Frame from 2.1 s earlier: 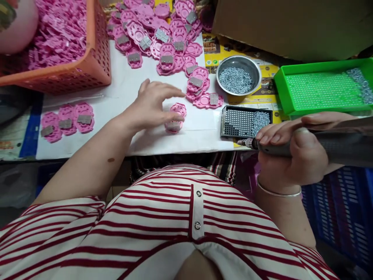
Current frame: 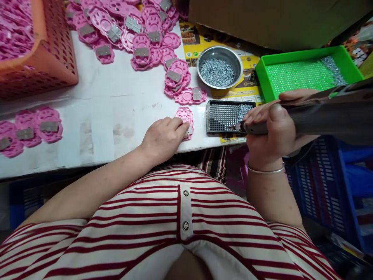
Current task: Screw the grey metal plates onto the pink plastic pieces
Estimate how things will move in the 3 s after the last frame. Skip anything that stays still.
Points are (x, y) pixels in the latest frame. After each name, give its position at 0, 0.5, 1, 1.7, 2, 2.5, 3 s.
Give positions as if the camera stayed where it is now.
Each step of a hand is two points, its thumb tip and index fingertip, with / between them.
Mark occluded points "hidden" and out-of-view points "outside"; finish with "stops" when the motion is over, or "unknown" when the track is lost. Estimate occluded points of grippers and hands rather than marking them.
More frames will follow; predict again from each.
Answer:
dark grey electric screwdriver: (303, 119) (299, 116) (301, 114) (298, 127) (297, 126) (289, 127) (286, 127)
left hand: (186, 133)/(185, 126) (187, 133)/(186, 129) (186, 132)/(185, 127) (184, 128)/(183, 126) (183, 129)/(183, 124) (184, 132)/(182, 126) (181, 122)/(184, 121)
right hand: (273, 104)/(282, 95) (269, 102)/(274, 95) (269, 99)/(274, 90) (282, 105)/(292, 100) (280, 108)/(293, 98) (266, 106)/(262, 118) (269, 109)/(262, 110)

